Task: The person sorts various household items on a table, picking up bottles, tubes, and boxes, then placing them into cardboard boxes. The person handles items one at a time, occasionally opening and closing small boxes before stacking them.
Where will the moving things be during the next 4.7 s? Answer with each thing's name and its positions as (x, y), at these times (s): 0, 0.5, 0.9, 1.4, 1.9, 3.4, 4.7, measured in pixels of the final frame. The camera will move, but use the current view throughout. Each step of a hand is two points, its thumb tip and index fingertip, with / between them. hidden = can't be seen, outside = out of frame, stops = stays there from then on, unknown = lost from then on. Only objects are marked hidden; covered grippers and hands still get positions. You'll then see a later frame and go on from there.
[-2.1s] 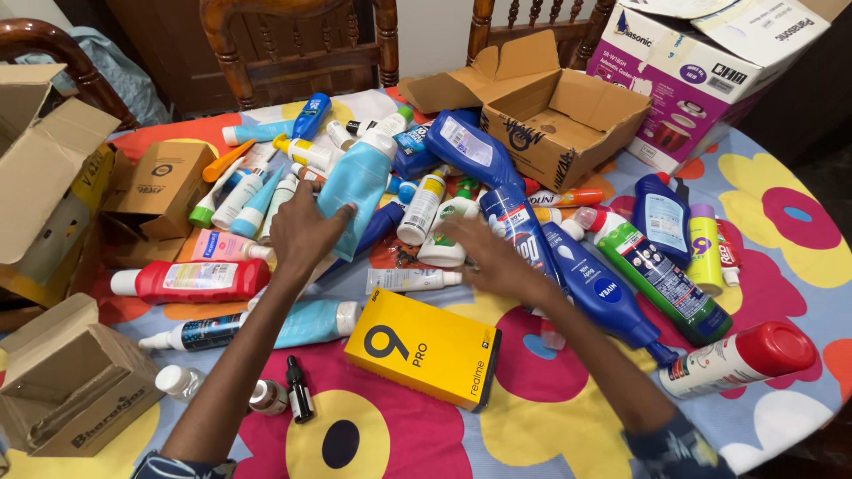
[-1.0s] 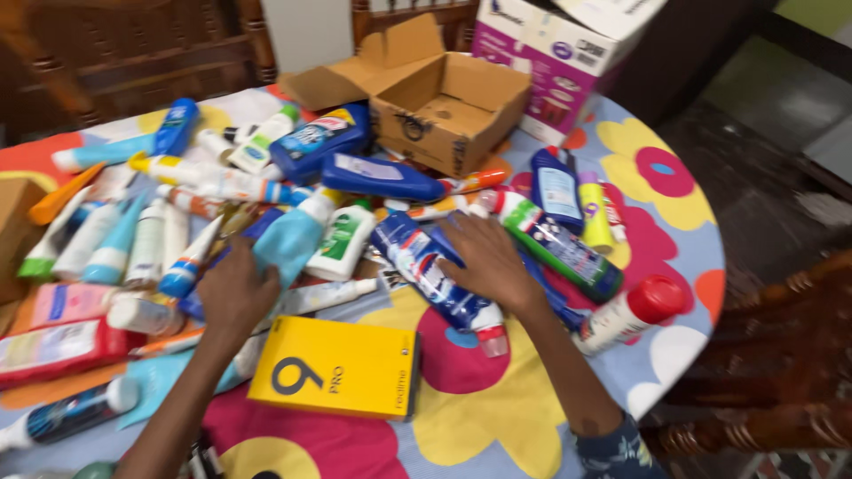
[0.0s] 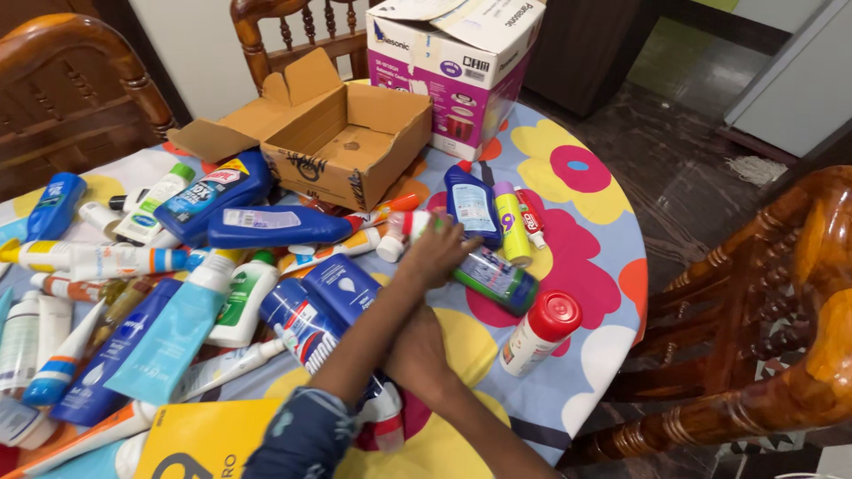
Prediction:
yellow realme phone box: (206, 443) (206, 443) (206, 443) (206, 443) (208, 463) outside outside
green cleaner bottle with red and white cap: (477, 263) (436, 267) (447, 273) (408, 260) stops
blue Nivea pump bottle: (349, 290) (343, 293) (331, 291) (339, 332) (221, 398) stops
left hand: (453, 270)/(482, 234) (425, 291)/(430, 239) (442, 271)/(436, 245) (207, 336)/(208, 297) outside outside outside
right hand: (365, 339)/(387, 291) (359, 335)/(386, 298) (361, 331)/(383, 308) (366, 324)/(372, 298) outside outside outside

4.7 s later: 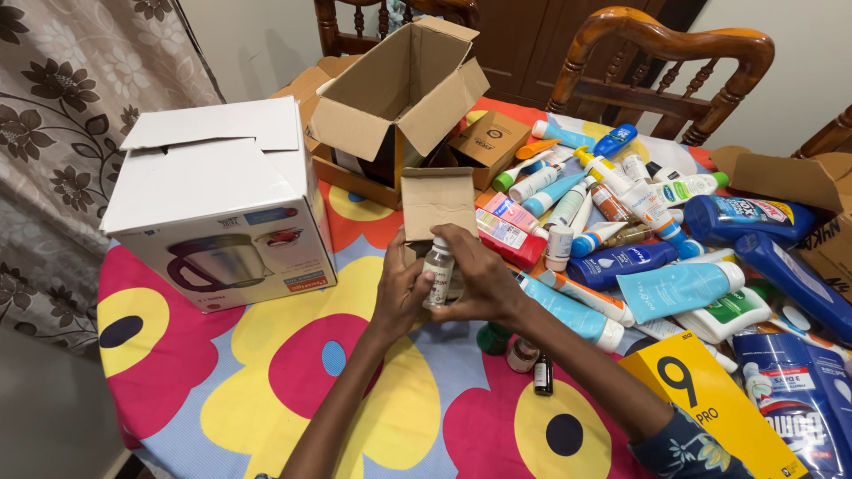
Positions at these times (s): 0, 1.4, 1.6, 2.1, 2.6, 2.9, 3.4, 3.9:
small Bharatgas cardboard box: (439, 233) (456, 246) (459, 246) (464, 247) (461, 248) (474, 255) (491, 261) (495, 261)
small clear bottle with white cap: (437, 273) (445, 266) (451, 263) (435, 276) (449, 272) (497, 282) stops
small dropper bottle with white top: (523, 354) (523, 354) (523, 354) (523, 354) (523, 354) (530, 358) (539, 346) (477, 280)
left hand: (433, 274)/(439, 257) (405, 236)/(435, 224) (437, 260)/(437, 220) (416, 280)/(428, 222) (438, 313)/(438, 233) (454, 310)/(449, 239) (486, 313)/(445, 244) (484, 322)/(456, 251)
right hand: (433, 309)/(437, 230) (444, 270)/(452, 220) (455, 270)/(461, 249) (439, 283)/(434, 268) (466, 284)/(459, 274) (527, 372)/(551, 349) (533, 365)/(533, 341) (499, 293)/(488, 264)

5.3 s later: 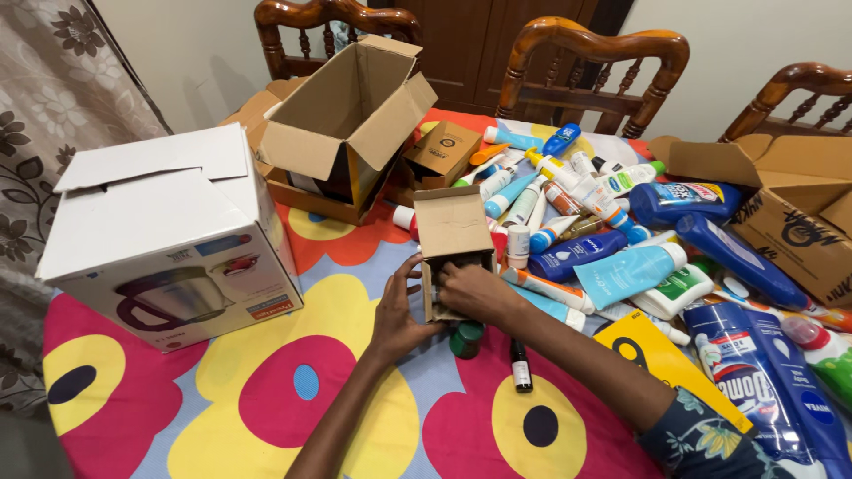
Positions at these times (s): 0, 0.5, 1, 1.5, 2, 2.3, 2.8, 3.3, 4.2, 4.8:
small Bharatgas cardboard box: (455, 263) (457, 262) (456, 265) (456, 264) (452, 265) (453, 263) (453, 266) (455, 261) (440, 281) (443, 286)
small green jar: (466, 339) (466, 339) (461, 346) (466, 316) (442, 273) (443, 278) (441, 292) stops
small black dropper bottle: (520, 367) (520, 367) (520, 367) (520, 367) (520, 367) (520, 367) (513, 350) hidden hidden (451, 274)
left hand: (450, 326)/(419, 255) (454, 324)/(416, 251) (450, 322)/(429, 281) (451, 318)/(414, 278) (452, 323)/(415, 287) (450, 321)/(414, 279) (451, 322)/(413, 280) (455, 317)/(410, 265) (438, 326)/(408, 265) (436, 322)/(416, 270)
right hand: (455, 298)/(453, 290) (482, 287)/(481, 285) (482, 373)/(460, 324) (475, 336)/(476, 308) (454, 287)/(456, 273) (454, 296)/(466, 270) (511, 363)/(515, 337) (456, 284)/(440, 262) (438, 306)/(425, 292) (456, 250)/(471, 229)

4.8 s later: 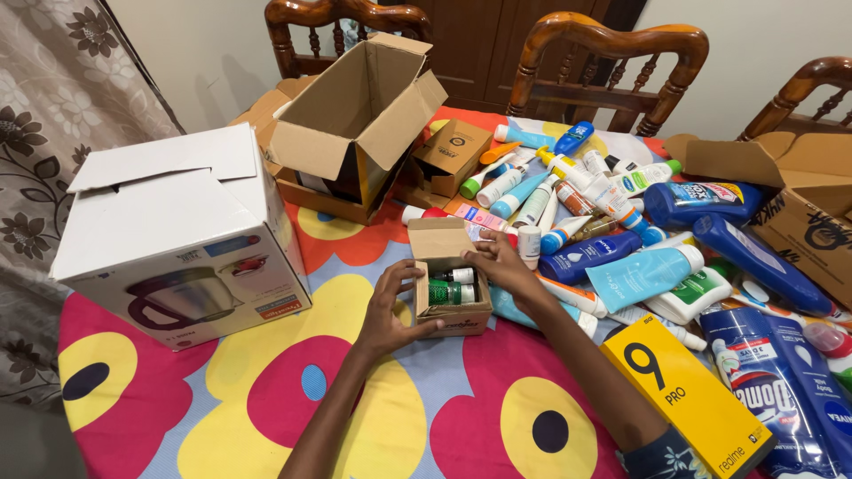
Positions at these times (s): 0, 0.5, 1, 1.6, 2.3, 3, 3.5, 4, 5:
small Bharatgas cardboard box: (450, 287) (454, 297) (447, 300) (444, 298) (444, 296) (440, 287) (325, 131) (144, 147) (134, 152)
left hand: (443, 324)/(423, 272) (443, 324)/(432, 288) (429, 324)/(420, 283) (428, 316)/(424, 293) (429, 322)/(425, 302) (434, 331)/(438, 271) (296, 192)/(285, 132) (118, 187)/(68, 129) (474, 199)/(478, 160)
right hand: (463, 252)/(479, 231) (490, 277)/(475, 258) (466, 315)/(457, 292) (464, 316)/(455, 291) (473, 322)/(455, 301) (461, 328)/(444, 268) (353, 181)/(342, 124) (153, 167)/(134, 123) (542, 204)/(546, 142)

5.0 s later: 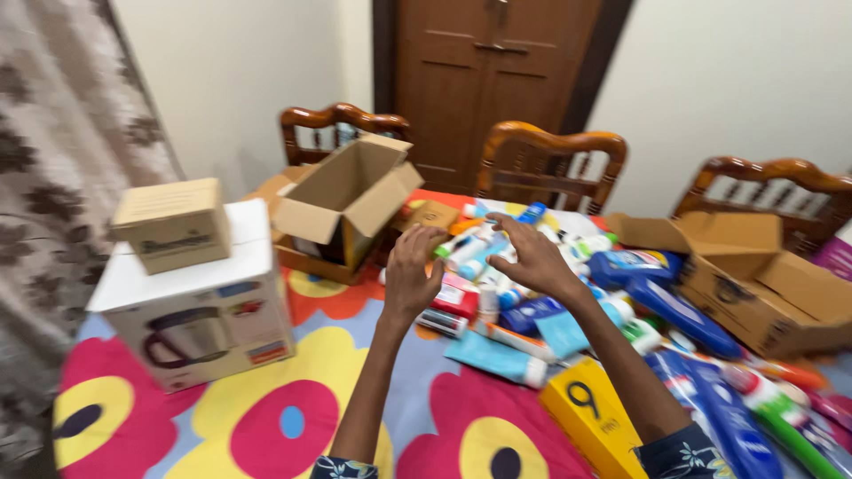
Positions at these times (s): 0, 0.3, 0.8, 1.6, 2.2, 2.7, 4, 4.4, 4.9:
narrow brown cardboard box: (430, 217) (430, 217) (430, 217) (426, 210) (444, 216) (500, 239) (483, 241) (461, 251) (434, 278)
left hand: (440, 259)/(441, 231) (482, 300)/(483, 272) (432, 272)/(424, 255) (393, 270)/(386, 261) (467, 251)/(461, 237) (481, 260)/(464, 234) (478, 278)/(458, 268) (447, 285)/(445, 225) (410, 337)/(414, 246)
right hand: (492, 263)/(492, 217) (553, 315)/(549, 271) (518, 313)/(510, 282) (421, 248)/(414, 237) (478, 250)/(474, 238) (530, 236)/(516, 225) (485, 264)/(499, 212) (429, 289)/(469, 221) (425, 332)/(432, 252)

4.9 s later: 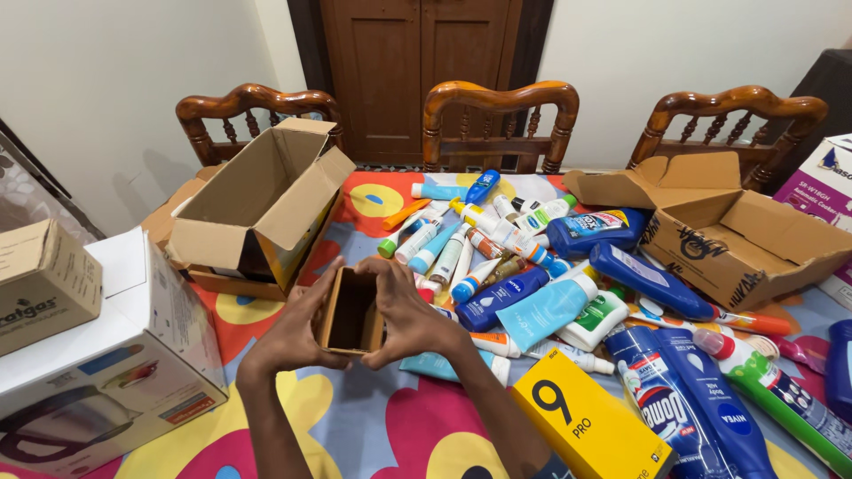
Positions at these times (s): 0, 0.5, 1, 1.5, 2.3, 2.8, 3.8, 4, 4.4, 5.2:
narrow brown cardboard box: (353, 311) (389, 270) (409, 266) (396, 259) (416, 262) (423, 264) (393, 257) stops
slim bottle with orange-brown label and white cap: (483, 245) (483, 245) (482, 232) (481, 221) (422, 284) (423, 282) (394, 277) (396, 276) (406, 278) hidden
clear bottle of amber liquid: (506, 270) (506, 270) (506, 270) (506, 270) hidden hidden (515, 217) (488, 198) (418, 260) hidden
white and orange tube with blue cap: (524, 247) (524, 247) (524, 247) (524, 247) (524, 247) (490, 240) (494, 258) stops
left hand: (348, 370)/(340, 258) (405, 318)/(357, 230) (428, 306)/(376, 228) (425, 300)/(359, 224) (438, 302)/(385, 225) (443, 304)/(385, 227) (423, 295)/(352, 224) (425, 292)/(356, 223) (432, 292)/(367, 222) (422, 290)/(366, 222)
right hand: (366, 361)/(359, 266) (480, 245)/(491, 236) (469, 242)/(483, 222) (473, 220)/(487, 198) (423, 297)/(414, 276) (468, 248)/(463, 223) (510, 231)/(509, 207) (482, 218)/(488, 181) (420, 272)/(415, 241) (399, 276)/(398, 260)

